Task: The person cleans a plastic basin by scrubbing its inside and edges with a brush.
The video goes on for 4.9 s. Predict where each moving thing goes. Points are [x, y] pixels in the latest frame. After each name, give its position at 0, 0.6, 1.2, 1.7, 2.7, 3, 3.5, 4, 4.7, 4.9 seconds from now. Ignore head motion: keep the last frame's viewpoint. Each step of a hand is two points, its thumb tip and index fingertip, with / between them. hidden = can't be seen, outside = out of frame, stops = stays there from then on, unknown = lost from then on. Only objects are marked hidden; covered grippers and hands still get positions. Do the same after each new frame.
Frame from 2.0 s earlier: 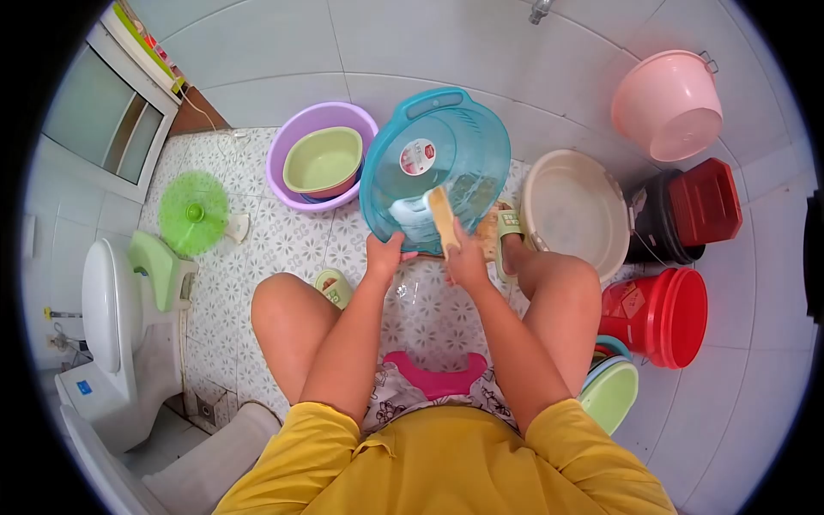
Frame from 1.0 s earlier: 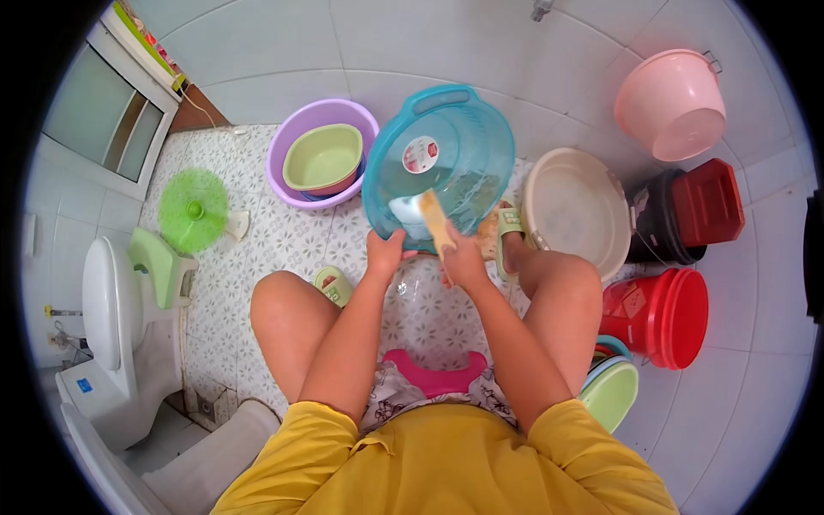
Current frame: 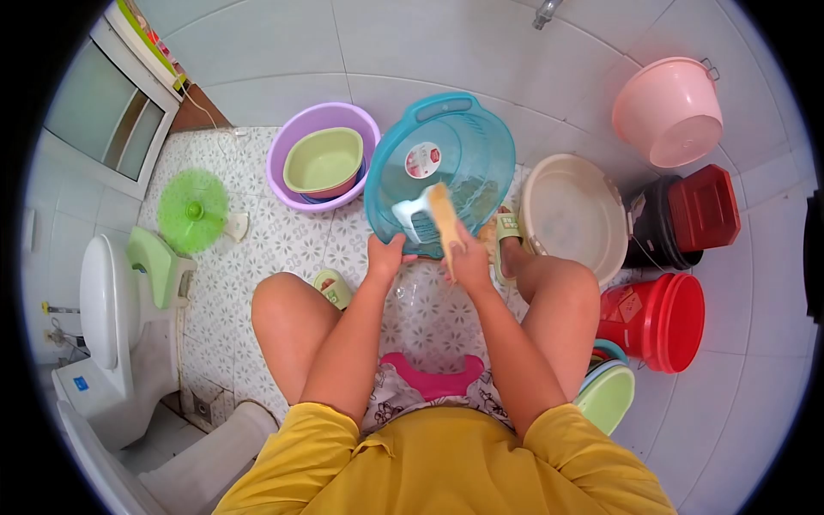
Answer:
translucent blue plastic basin: [438, 174] [438, 175] [438, 175] [439, 173] [420, 170] [411, 171] stops
wooden scrub brush: [445, 220] [455, 222] [437, 231] [486, 231] [468, 239] [489, 227] [476, 228] [485, 231] [458, 245] [479, 234]
right hand: [450, 248]/[453, 224] [462, 244]/[467, 215] [444, 255]/[448, 233] [487, 261]/[493, 257] [471, 272]/[471, 277] [486, 262]/[483, 266] [478, 264]/[480, 268] [486, 263]/[487, 270] [464, 270]/[463, 268] [485, 257]/[487, 250]

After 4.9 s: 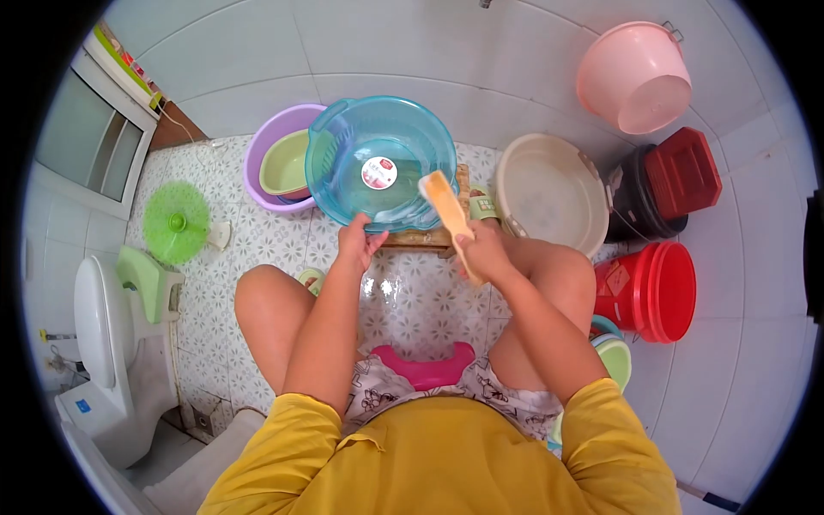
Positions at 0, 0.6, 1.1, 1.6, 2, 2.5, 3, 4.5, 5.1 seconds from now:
translucent blue plastic basin: [380, 164] [384, 162] [383, 163] [380, 164] [394, 173] stops
wooden scrub brush: [449, 214] [462, 190] [468, 196] [461, 203] [448, 206] [456, 169] [409, 158] [399, 203] [395, 200]
left hand: [368, 216]/[372, 217] [368, 215]/[372, 215] [369, 217]/[372, 218] [368, 216]/[373, 216] [372, 222]/[374, 221] [334, 191]/[319, 189] [330, 178]/[325, 164] [337, 167]/[329, 144] [334, 163]/[330, 143]
right hand: [457, 236]/[459, 229] [471, 222]/[473, 214] [474, 225]/[480, 217] [461, 233]/[466, 228] [448, 237]/[451, 224] [464, 178]/[462, 160] [408, 177]/[411, 162] [437, 219]/[410, 213] [430, 210]/[403, 203]

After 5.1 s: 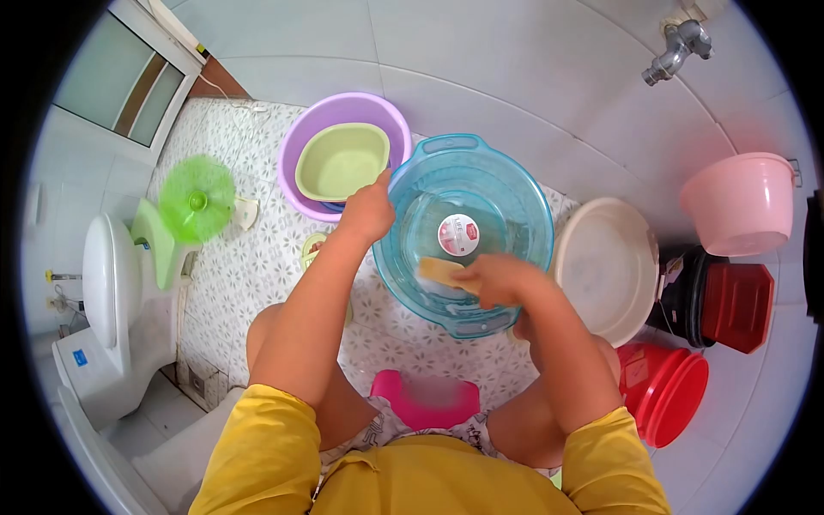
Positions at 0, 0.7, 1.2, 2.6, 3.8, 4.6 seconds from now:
wooden scrub brush: [449, 274] [439, 256] [458, 211] [462, 213] [482, 275] [491, 277]
right hand: [485, 302]/[457, 278] [465, 278]/[447, 253] [458, 245]/[459, 223] [478, 234]/[466, 222] [503, 272]/[481, 274] [515, 281]/[494, 267]

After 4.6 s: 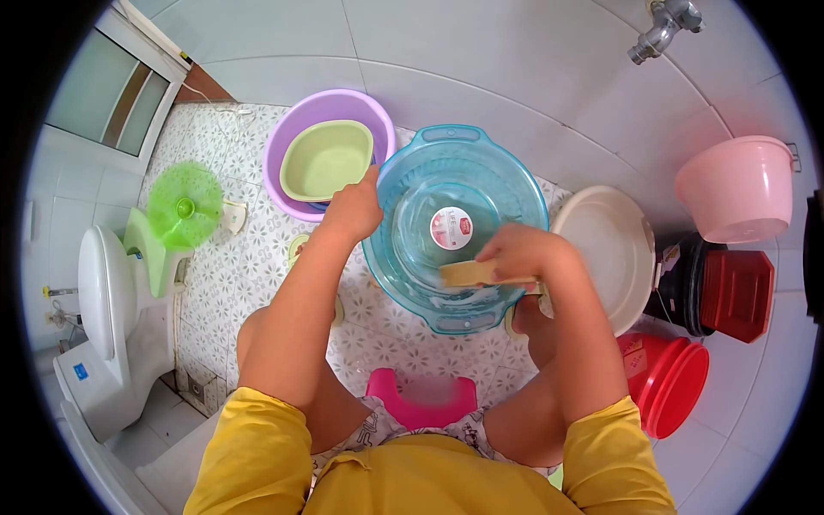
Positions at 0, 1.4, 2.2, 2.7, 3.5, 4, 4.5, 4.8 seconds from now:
translucent blue plastic basin: [455, 228] [456, 229] [457, 229] [457, 229] [458, 230] [457, 229] [450, 213] [441, 213]
wooden scrub brush: [478, 273] [438, 242] [444, 206] [450, 217] [443, 264] [449, 270] [449, 189] [447, 194]
left hand: [369, 208]/[372, 173] [368, 207]/[387, 154] [369, 208]/[386, 155] [369, 208]/[386, 155] [370, 208]/[387, 154] [371, 209]/[386, 156] [390, 162]/[386, 136] [383, 158]/[380, 134]
right hand: [502, 277]/[480, 263] [458, 258]/[448, 231] [450, 241]/[450, 224] [462, 261]/[458, 240] [471, 286]/[451, 266] [481, 289]/[456, 267] [468, 226]/[468, 177] [473, 226]/[468, 199]

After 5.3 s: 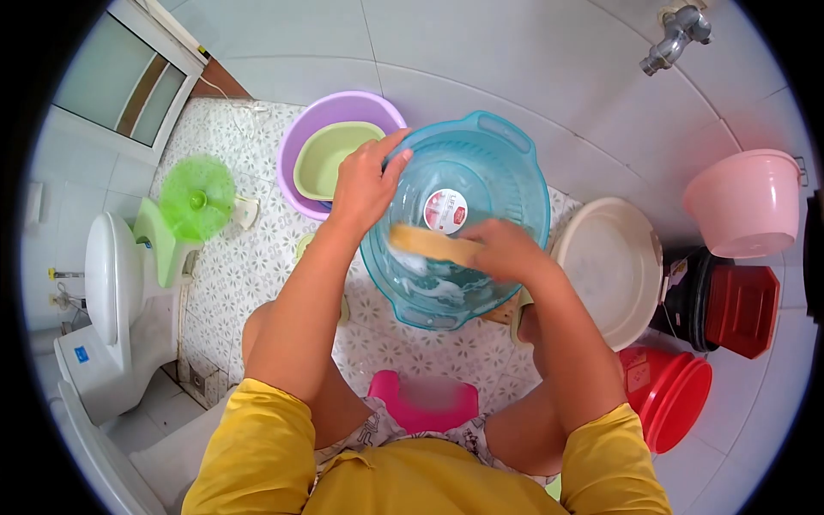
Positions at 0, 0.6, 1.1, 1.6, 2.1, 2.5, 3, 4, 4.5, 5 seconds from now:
wooden scrub brush: [436, 246] [511, 237] [464, 267] [465, 280] [465, 273] [497, 267] [451, 243] [488, 251] [491, 262] [460, 274]
left hand: [408, 153]/[405, 133] [412, 155]/[412, 133] [412, 155]/[413, 130] [404, 155]/[404, 131] [407, 156]/[408, 129] [411, 159]/[414, 131] [411, 158]/[413, 133] [371, 209]/[383, 153] stops
right hand: [471, 258]/[459, 243] [545, 251]/[544, 246] [492, 278]/[497, 282] [488, 307]/[495, 311] [503, 285]/[505, 287] [523, 269]/[526, 273] [484, 260]/[484, 274] [516, 267]/[501, 250] [509, 273]/[505, 255] [481, 286]/[473, 264]

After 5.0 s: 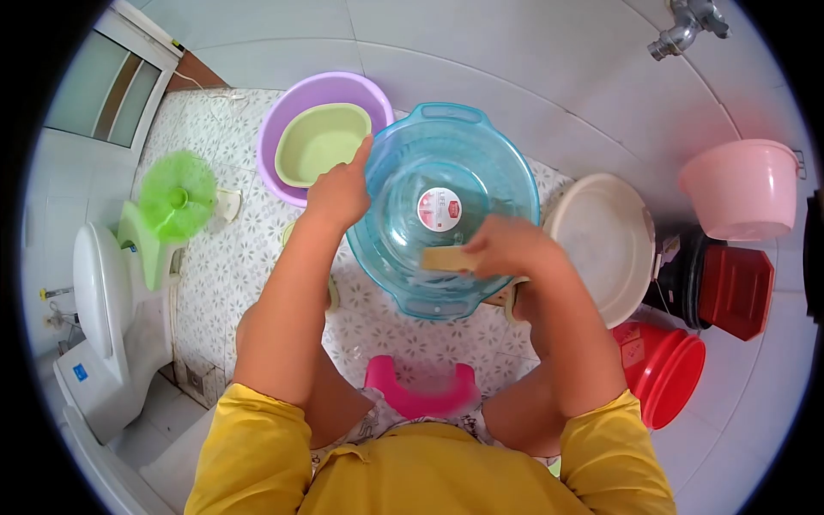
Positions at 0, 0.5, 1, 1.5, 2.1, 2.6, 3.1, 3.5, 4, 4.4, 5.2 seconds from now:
wooden scrub brush: [455, 260] [419, 225] [464, 255] [431, 184] [428, 199] [420, 231] [416, 234] [427, 241] [434, 254] [424, 191] [436, 201]
left hand: [354, 196]/[368, 140] [357, 198]/[368, 140] [366, 188]/[373, 136] [372, 208]/[384, 152] [381, 210]/[397, 161] [367, 206]/[396, 159] [365, 203]/[388, 150] [371, 202]/[385, 145] [362, 202]/[387, 147] [372, 202]/[388, 151] [372, 200]/[390, 157]
right hand: [477, 272]/[467, 249] [446, 253]/[436, 225] [502, 269]/[482, 248] [446, 224]/[440, 195] [443, 242]/[433, 217] [449, 271]/[423, 231] [447, 272]/[423, 233] [464, 276]/[436, 244] [473, 280]/[439, 247] [446, 238]/[433, 196] [453, 241]/[445, 199]

